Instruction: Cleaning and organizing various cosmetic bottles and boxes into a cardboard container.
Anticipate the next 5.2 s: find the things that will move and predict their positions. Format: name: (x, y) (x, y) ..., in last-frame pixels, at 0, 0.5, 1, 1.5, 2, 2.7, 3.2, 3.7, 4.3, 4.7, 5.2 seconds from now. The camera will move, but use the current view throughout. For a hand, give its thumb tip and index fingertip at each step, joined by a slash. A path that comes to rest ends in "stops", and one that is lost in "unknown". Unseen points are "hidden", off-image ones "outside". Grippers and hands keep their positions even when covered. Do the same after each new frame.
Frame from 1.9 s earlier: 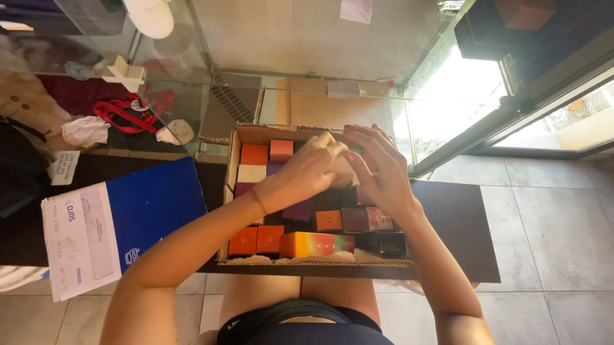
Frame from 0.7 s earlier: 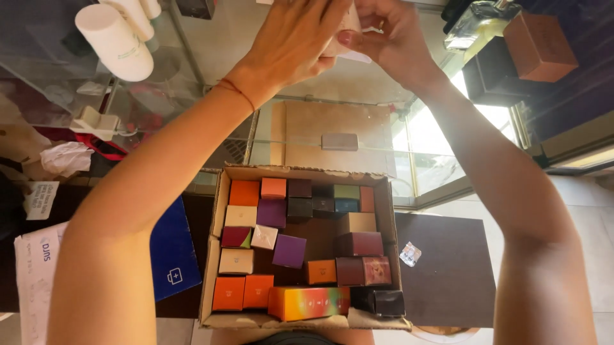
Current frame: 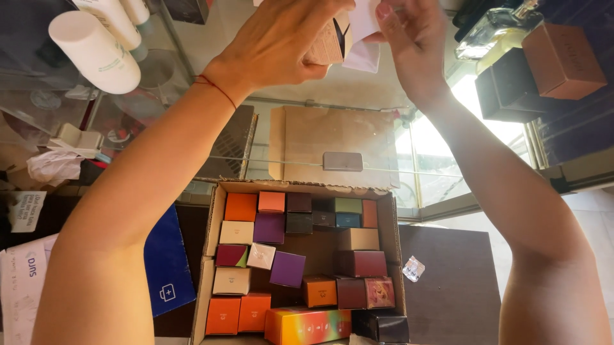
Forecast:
peach perfume carton: (329, 40) (323, 37) (324, 39) (332, 32) (337, 33) (314, 3) (265, 12) stops
pink glass perfume bottle: hidden hidden hidden hidden (353, 39) outside (361, 30) (329, 5) (332, 16) (335, 27) (328, 24)
white cleaning wipe: (363, 58) (363, 58) (363, 58) (363, 58) (363, 58) (363, 58) (363, 58) (363, 58) (360, 54) (359, 22) (357, 21)
left hand: (317, 56)/(343, 8) (311, 49)/(331, 4) (313, 53)/outside (322, 63)/(355, 1) (323, 67)/(354, 5) (306, 40)/outside (360, 82)/outside (347, 35)/outside (344, 49)/outside (353, 52)/(342, 1) (349, 48)/outside
right hand: (380, 6)/outside (382, 28)/(357, 34) (334, 34)/(339, 39) (340, 38)/(344, 31) (339, 40)/(349, 42) outside (412, 5)/outside (330, 75)/outside (359, 57)/(357, 53) (365, 21)/(344, 2) (348, 30)/(338, 14)

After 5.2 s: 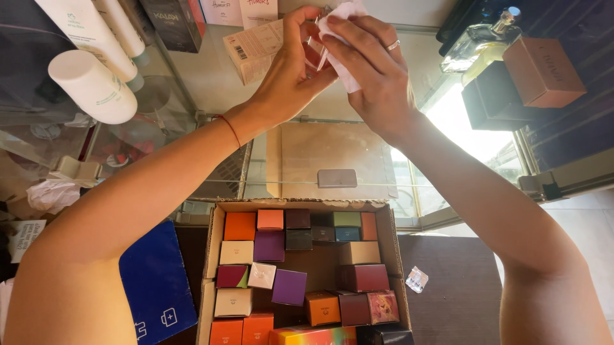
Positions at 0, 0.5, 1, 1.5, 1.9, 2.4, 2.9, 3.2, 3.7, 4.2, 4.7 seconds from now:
pink glass perfume bottle: (319, 48) (324, 52) (326, 55) (330, 52) (331, 51) (326, 49) (322, 56) (326, 53) (337, 69) (307, 34) (305, 27)
white cleaning wipe: (345, 46) (361, 55) (371, 52) (375, 51) (379, 51) (377, 57) (367, 63) (368, 58) (372, 41) (337, 55) (324, 68)
left hand: (340, 68)/(323, 20) (341, 65)/(332, 20) (330, 49)/(339, 34) (323, 36)/(351, 26) (316, 31)/(337, 19) (339, 63)/(331, 36) (335, 54)/(347, 44) (325, 36)/(347, 42) (343, 66)/(357, 58) (297, 4)/(339, 21) outside/(332, 16)
right hand: (337, 54)/(327, 39) (346, 44)/(338, 40) (352, 39)/(345, 40) (359, 37)/(352, 39) (374, 37)/(359, 32) (368, 43)/(351, 40) (340, 51)/(341, 49) (345, 43)/(347, 42) (367, 34)/(359, 13) (327, 66)/(316, 46) (317, 79)/(301, 67)

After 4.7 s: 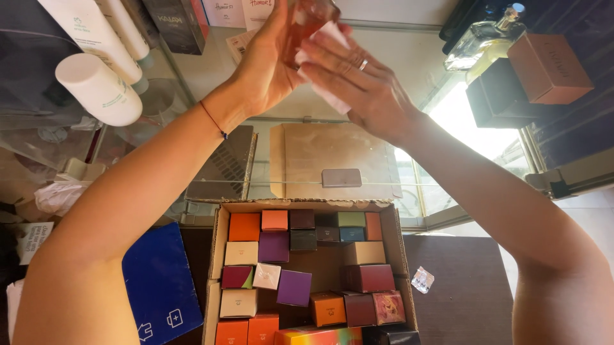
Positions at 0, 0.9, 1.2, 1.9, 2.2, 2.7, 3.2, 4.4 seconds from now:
pink glass perfume bottle: (307, 29) (318, 56) (316, 48) (323, 72) (327, 77) (336, 47) (321, 42) (320, 26)
white cleaning wipe: (326, 69) (336, 58) (346, 52) (337, 60) (339, 59) (325, 89) (325, 75) (357, 83)
left hand: outside/(334, 17) outside/(343, 2) (318, 24)/(334, 10) (293, 0)/(349, 31) outside/(347, 38) (318, 18)/(346, 39) (314, 13)/(338, 38) unknown
right hand: (319, 81)/(303, 68) (323, 70)/(314, 54) (347, 55)/(325, 36) (310, 103)/(312, 52) (304, 107)/(315, 50) (310, 91)/(305, 97) (305, 100)/(287, 95) (330, 95)/(348, 20)

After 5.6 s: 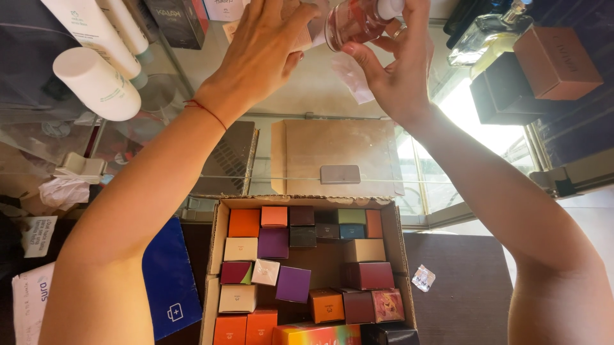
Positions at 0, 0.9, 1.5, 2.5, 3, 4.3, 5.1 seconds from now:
peach perfume carton: (302, 31) (311, 40) (312, 37) (318, 44) (313, 43) (315, 40) (311, 35)
pink glass perfume bottle: (360, 21) (370, 17) (373, 20) (385, 12) (364, 23) hidden hidden
left hand: (291, 50)/(311, 16) (317, 60)/outside (328, 62)/outside (334, 74)/outside (335, 66)/outside (335, 63)/(324, 21) (337, 58)/(319, 5)
right hand: (342, 40)/outside (360, 35)/outside (359, 38)/outside (377, 21)/outside (359, 38)/outside (356, 34)/(357, 15) (330, 58)/(320, 37)

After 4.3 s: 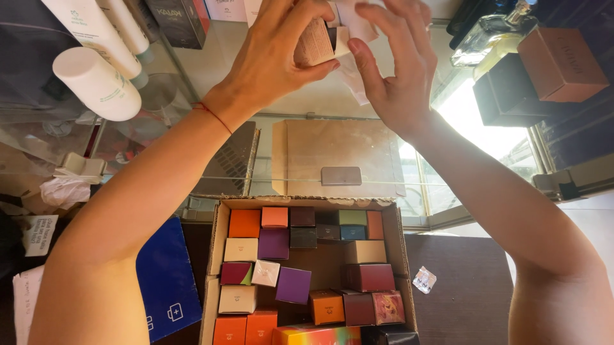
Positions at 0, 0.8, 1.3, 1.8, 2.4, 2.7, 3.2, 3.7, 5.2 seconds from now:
peach perfume carton: (319, 40) (315, 35) (316, 38) (318, 32) (327, 42) (349, 66) (343, 84) (328, 40) (311, 42)
white cleaning wipe: (354, 81) (354, 81) (354, 81) (354, 70) (354, 61) (372, 21) (357, 63) (319, 64) (335, 52)
left hand: (337, 63)/(327, 21) (340, 58)/(323, 4) (340, 55)/(328, 18) (340, 52)/(324, 5) (341, 54)/outside (355, 92)/(337, 23) (353, 92)/(351, 40) (307, 7)/(339, 27) outside/(345, 13)
right hand: (359, 34)/(361, 15) (333, 59)/(323, 37) (332, 55)/(328, 24) (339, 61)/(348, 2) (363, 61)/(351, 54) (390, 12)/outside (344, 60)/(335, 51) (339, 64)/(309, 46) (357, 54)/(338, 20)

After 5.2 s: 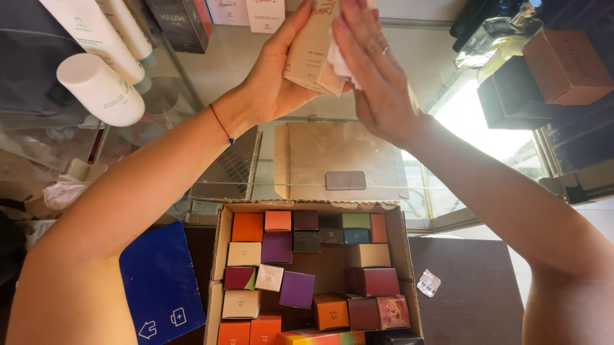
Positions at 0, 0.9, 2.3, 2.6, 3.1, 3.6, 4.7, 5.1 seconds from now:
peach perfume carton: (317, 48) (326, 63) (306, 28) (308, 32) (303, 28) (301, 23) hidden hidden
white cleaning wipe: (341, 58) (337, 50) (350, 84) (352, 95) hidden hidden (383, 137) (383, 137)
left hand: (309, 3)/(351, 19) (312, 21)/(347, 66) outside (331, 44)/(294, 7) (294, 46)/(285, 21) (271, 30)/(279, 39) (342, 85)/(345, 77) (347, 130)/(346, 126)
right hand: (362, 59)/(345, 26) (375, 54)/(329, 33) (361, 64)/(343, 83) (343, 82)/(340, 87) (323, 80)/(311, 55) (310, 61)/(309, 34) (374, 130)/(366, 99) (323, 254)/(314, 232)

